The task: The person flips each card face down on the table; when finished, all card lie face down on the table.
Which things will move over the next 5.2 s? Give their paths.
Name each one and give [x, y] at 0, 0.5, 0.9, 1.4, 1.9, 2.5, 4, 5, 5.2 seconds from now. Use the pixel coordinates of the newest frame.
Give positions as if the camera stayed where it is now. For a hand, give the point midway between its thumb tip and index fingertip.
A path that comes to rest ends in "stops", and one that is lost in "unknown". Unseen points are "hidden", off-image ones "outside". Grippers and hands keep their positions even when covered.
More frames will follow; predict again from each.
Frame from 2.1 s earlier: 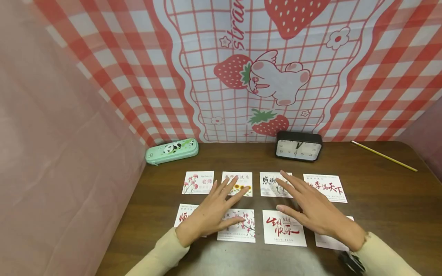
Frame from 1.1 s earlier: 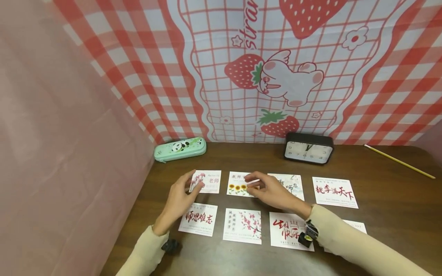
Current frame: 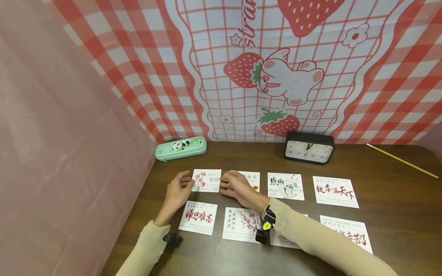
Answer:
left hand: [192, 176] [194, 177] [201, 179] [207, 177] [205, 171] [193, 171] [194, 180] [216, 179] [224, 181]
right hand: [223, 176] [222, 176] [220, 175] [212, 176] [208, 174] [214, 175] [219, 175] [241, 173] [250, 174]

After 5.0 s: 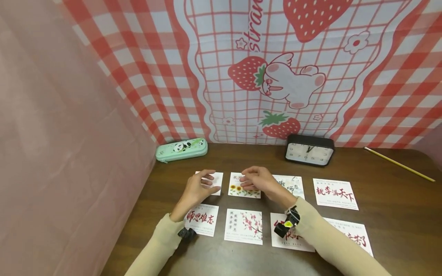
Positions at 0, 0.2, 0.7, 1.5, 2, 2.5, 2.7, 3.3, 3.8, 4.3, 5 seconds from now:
left hand: [217, 180] [226, 182] [234, 182] [236, 184] [237, 184] [240, 184] [242, 182] [246, 178] [242, 174] [237, 171] [230, 177]
right hand: [243, 174] [251, 175] [267, 176] [267, 178] [266, 179] [266, 175] [263, 175] [248, 178] [246, 177] [249, 177] [260, 175]

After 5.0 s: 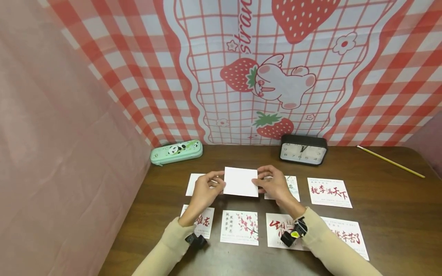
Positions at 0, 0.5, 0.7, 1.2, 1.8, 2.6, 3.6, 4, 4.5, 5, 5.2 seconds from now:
left hand: [225, 178] [226, 182] [226, 183] [228, 182] [228, 181] [256, 183] [269, 184] [271, 185] [271, 186] [275, 184] [277, 183]
right hand: [255, 175] [254, 179] [254, 179] [255, 181] [257, 180] [286, 177] [300, 183] [298, 184] [298, 183] [300, 179] [299, 176]

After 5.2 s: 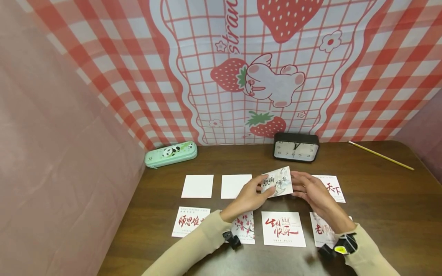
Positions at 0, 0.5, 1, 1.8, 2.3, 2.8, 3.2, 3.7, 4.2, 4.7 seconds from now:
left hand: [271, 181] [276, 176] [273, 173] [262, 176] [263, 177] [265, 180] [264, 182] [264, 182] [266, 179] [269, 177]
right hand: [292, 174] [280, 177] [277, 177] [286, 177] [291, 177] [294, 181] [292, 182] [291, 179] [291, 179] [300, 179]

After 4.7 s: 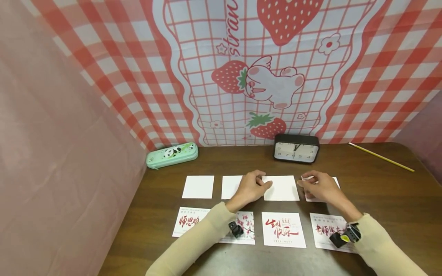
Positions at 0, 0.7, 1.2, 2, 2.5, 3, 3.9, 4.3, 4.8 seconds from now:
card with red 桃李满天下 lettering: [323, 189] [323, 189] [323, 189] [325, 190] [326, 188] [324, 185] [317, 181] [325, 182] [330, 183]
left hand: [269, 178] [302, 182] [309, 179] [314, 183] [315, 183] [317, 179] [318, 173] [316, 170] [312, 174]
right hand: [300, 180] [332, 181] [344, 182] [343, 183] [345, 179] unknown

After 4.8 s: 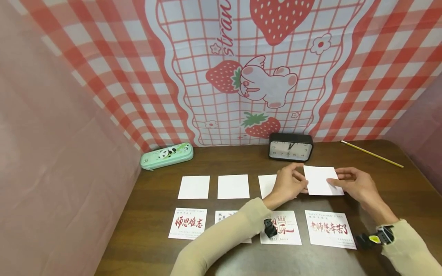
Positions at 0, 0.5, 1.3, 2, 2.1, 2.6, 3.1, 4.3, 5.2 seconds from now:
left hand: [306, 172] [303, 176] [305, 178] [279, 177] [270, 178] [227, 184] [198, 194] [179, 209] [180, 211]
right hand: [332, 174] [332, 174] [337, 175] [311, 178] [302, 180] [260, 195] [225, 209] [209, 219] [208, 217]

